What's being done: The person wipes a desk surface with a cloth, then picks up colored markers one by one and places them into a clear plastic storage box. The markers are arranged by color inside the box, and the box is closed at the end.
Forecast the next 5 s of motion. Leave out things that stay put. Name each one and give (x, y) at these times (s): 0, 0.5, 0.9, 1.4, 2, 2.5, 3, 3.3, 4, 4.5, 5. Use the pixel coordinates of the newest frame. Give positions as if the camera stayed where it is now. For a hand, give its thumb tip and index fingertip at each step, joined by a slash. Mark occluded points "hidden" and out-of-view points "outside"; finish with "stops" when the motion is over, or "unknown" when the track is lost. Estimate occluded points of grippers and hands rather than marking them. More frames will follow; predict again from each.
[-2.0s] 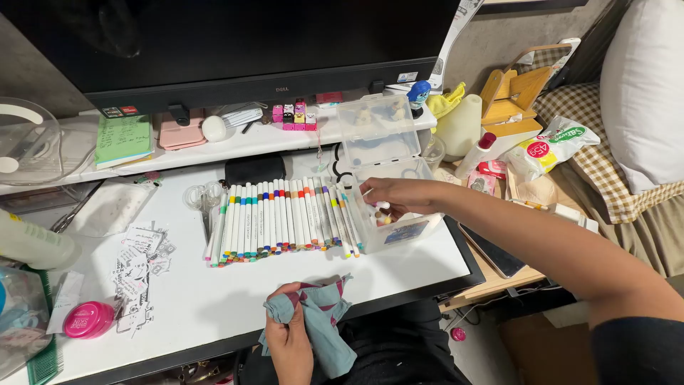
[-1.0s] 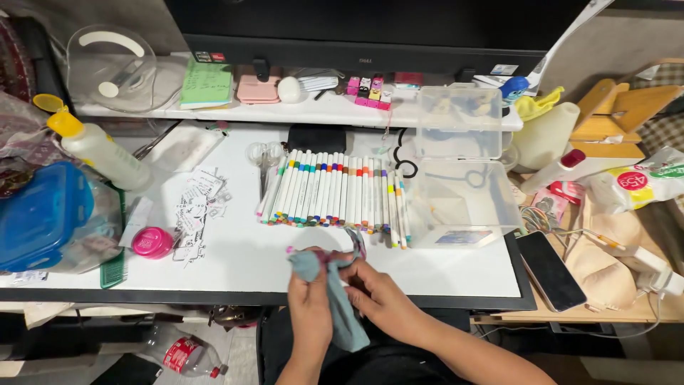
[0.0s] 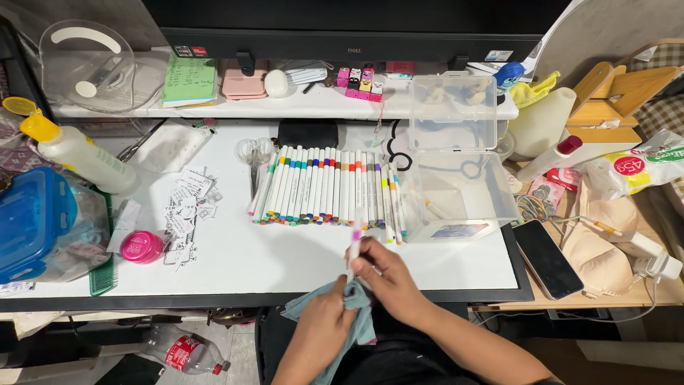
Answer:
teal cloth with magenta stripes: (351, 315) (298, 301) (337, 315) (332, 291) (334, 284) (330, 283) (316, 277) (331, 271) (343, 282) (316, 302) (311, 302)
white marker with pink band: (353, 259) (319, 295) (368, 252) (329, 188) (336, 188) stops
white marker with pale yellow band: (433, 207) (433, 207) (433, 207) (433, 207) (429, 212) (448, 185) (365, 225) (319, 251) (300, 250) (355, 197) (332, 187)
left hand: (356, 302)/(344, 277) (273, 267)/(261, 242) (365, 294)/(359, 282) (336, 219)/(322, 228) (354, 220)/(325, 223) (323, 215)/(317, 220) (262, 249)/(287, 226) (315, 253)/(322, 251) (327, 268)/(327, 255) (283, 268)/(279, 266) (279, 273)/(271, 269)
right hand: (355, 261)/(352, 261) (340, 313)/(341, 301) (367, 258)/(365, 249) (446, 187)/(450, 179) (434, 222)/(438, 210) (455, 197)/(458, 190) (374, 242)/(365, 229) (342, 283)/(337, 252) (345, 273)/(348, 265) (363, 224)/(371, 218) (317, 221)/(325, 208)

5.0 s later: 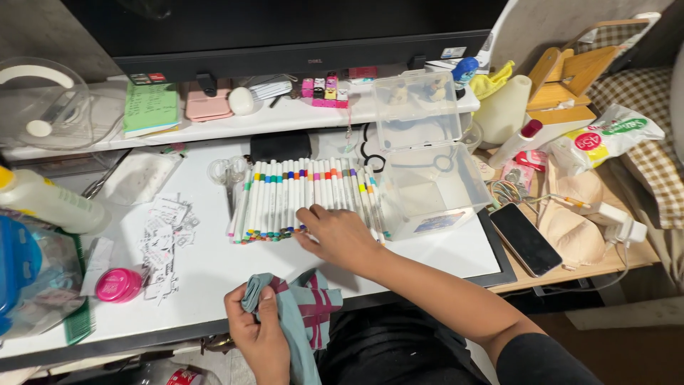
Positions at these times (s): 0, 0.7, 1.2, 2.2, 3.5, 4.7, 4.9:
teal cloth with magenta stripes: (302, 315) (309, 317) (311, 316) (336, 299) (323, 303) (171, 279) (171, 279)
white marker with brown band: hidden hidden (406, 197) (302, 282) (304, 266) (335, 237) (367, 175)
left hand: (267, 290)/(259, 287) (275, 289)/(266, 284) (275, 286)/(267, 282) (321, 278)/(321, 259) (295, 268)/(279, 247) (313, 203)/(320, 189) (337, 156)/(340, 146)
right hand: (299, 234)/(305, 219) (423, 217)/(425, 217) (407, 204)/(408, 193) (338, 297)/(338, 283) (335, 287)/(342, 297) (383, 288)/(372, 261) (444, 248)/(441, 213)

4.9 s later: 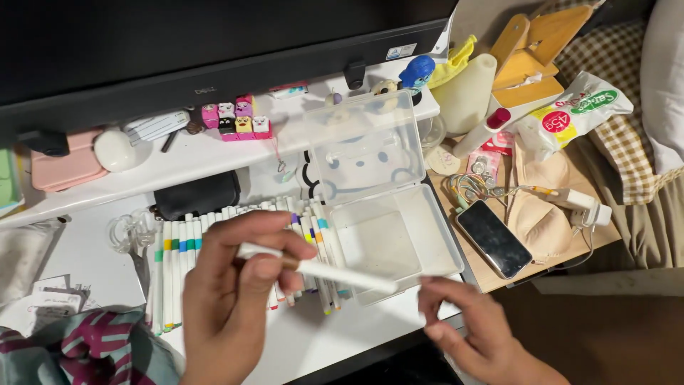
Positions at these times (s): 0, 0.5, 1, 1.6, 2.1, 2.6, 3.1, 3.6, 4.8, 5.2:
white marker with brown band: (318, 269) (424, 231) (391, 207) (427, 211) (441, 218) (402, 221) (386, 200) (367, 197) (386, 252) (383, 237)
pair of white markers, neon yellow and blue: (324, 257) (324, 257) (324, 257) (324, 257) (324, 257) (324, 257) (324, 257) (324, 257) (324, 257) (327, 231)
left hand: (270, 253)/(277, 222) (295, 216)/(287, 186) (256, 237)/(246, 220) (279, 247)/(268, 230) (278, 241)/(263, 225) (279, 233)/(264, 220) (287, 230)/(273, 216) (306, 238)/(296, 221) (333, 296)/(345, 280) (333, 270)/(334, 252)
right hand: (429, 324)/(424, 279) (452, 235)/(456, 220) (391, 216)/(393, 201) (464, 220)/(476, 201) (467, 230)/(485, 216) (419, 231)/(424, 212) (380, 212)/(383, 194) (374, 211)/(380, 188) (415, 251)/(395, 242) (404, 241)/(389, 240)

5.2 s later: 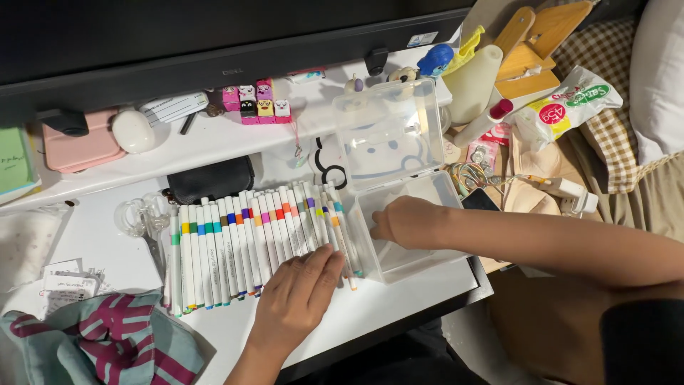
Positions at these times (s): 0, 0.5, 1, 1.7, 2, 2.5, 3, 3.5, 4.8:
white marker with brown band: (376, 229) (395, 228) (430, 242) (397, 264) (397, 269) (386, 264) (386, 264) (395, 272) (408, 266)
pair of white markers, neon yellow and blue: (323, 230) (294, 228) (390, 250) (390, 268) (387, 273) (379, 273) (384, 273) (386, 276) (374, 275)
white marker with light orange band: (343, 244) (343, 244) (343, 244) (343, 244) (343, 244) (343, 244) (343, 244) (334, 231) (395, 235)
left hand: (333, 271)/(333, 252) (276, 279)/(262, 268) (394, 257)/(385, 240) (389, 285)/(382, 265) (386, 293)/(382, 260) (327, 295)/(338, 275) (338, 293)/(348, 277) (337, 289)/(349, 268) (387, 268)/(369, 229)
right hand: (397, 232)/(382, 232) (422, 225)/(409, 215) (417, 251)/(412, 235) (400, 278)/(394, 264) (402, 292)/(392, 264) (393, 293)/(377, 253) (390, 294)/(369, 249) (389, 293)/(376, 265) (406, 291)/(395, 248)

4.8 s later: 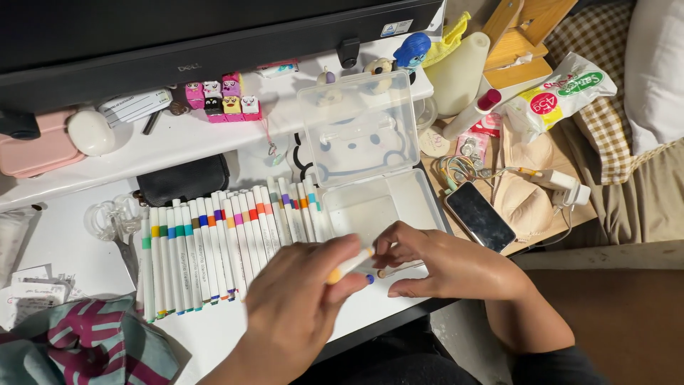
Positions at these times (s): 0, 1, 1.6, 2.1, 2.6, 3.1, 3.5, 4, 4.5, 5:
white marker with brown band: (395, 269) hidden (371, 283) (370, 282) (367, 281) hidden hidden hidden hidden hidden
white marker with light orange band: (351, 264) hidden (375, 283) (375, 281) (374, 278) hidden hidden hidden (397, 272) (382, 279)
pair of white markers, salmon and gray: (276, 222) (276, 222) (276, 222) (277, 227) (313, 235) (414, 261) (393, 279) (394, 273) (405, 269) (396, 273)
left hand: (368, 277)/(347, 237) (387, 293)/(390, 282) (305, 291)/(307, 236) (282, 287)/(293, 254) (298, 291)/(288, 263) (381, 292)/(397, 276) (384, 292)/(383, 276) (358, 284)/(375, 258) (362, 296)/(377, 254) (383, 302)/(374, 276)
right hand: (393, 295)/(382, 250) (405, 283)/(389, 260) (383, 297)/(371, 267) (378, 294)/(374, 268) (377, 292)/(375, 269) (419, 277)/(419, 255) (396, 287)/(398, 255) (393, 304)/(396, 266) (393, 291)/(396, 266) (387, 293)/(392, 276)

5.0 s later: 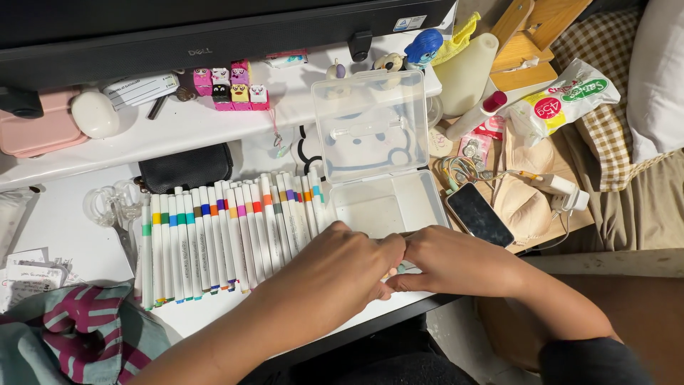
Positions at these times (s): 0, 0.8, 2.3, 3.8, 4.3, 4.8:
white marker with light orange band: (391, 273) (389, 271) (401, 267) (379, 227) hidden hidden
pair of white markers, red and orange: (266, 229) (266, 229) (266, 229) (266, 229) (257, 212) (241, 224)
left hand: (392, 295)/(384, 269) (361, 274)/(361, 275) (384, 281)/(376, 273) (273, 276)/(299, 225) (267, 274)/(278, 247) (256, 264)/(260, 236)
right hand: (393, 289)/(398, 272) (388, 290)/(384, 260) (398, 285)/(397, 266) (424, 239)/(392, 216) (404, 231)/(381, 217) (386, 244)/(373, 226)

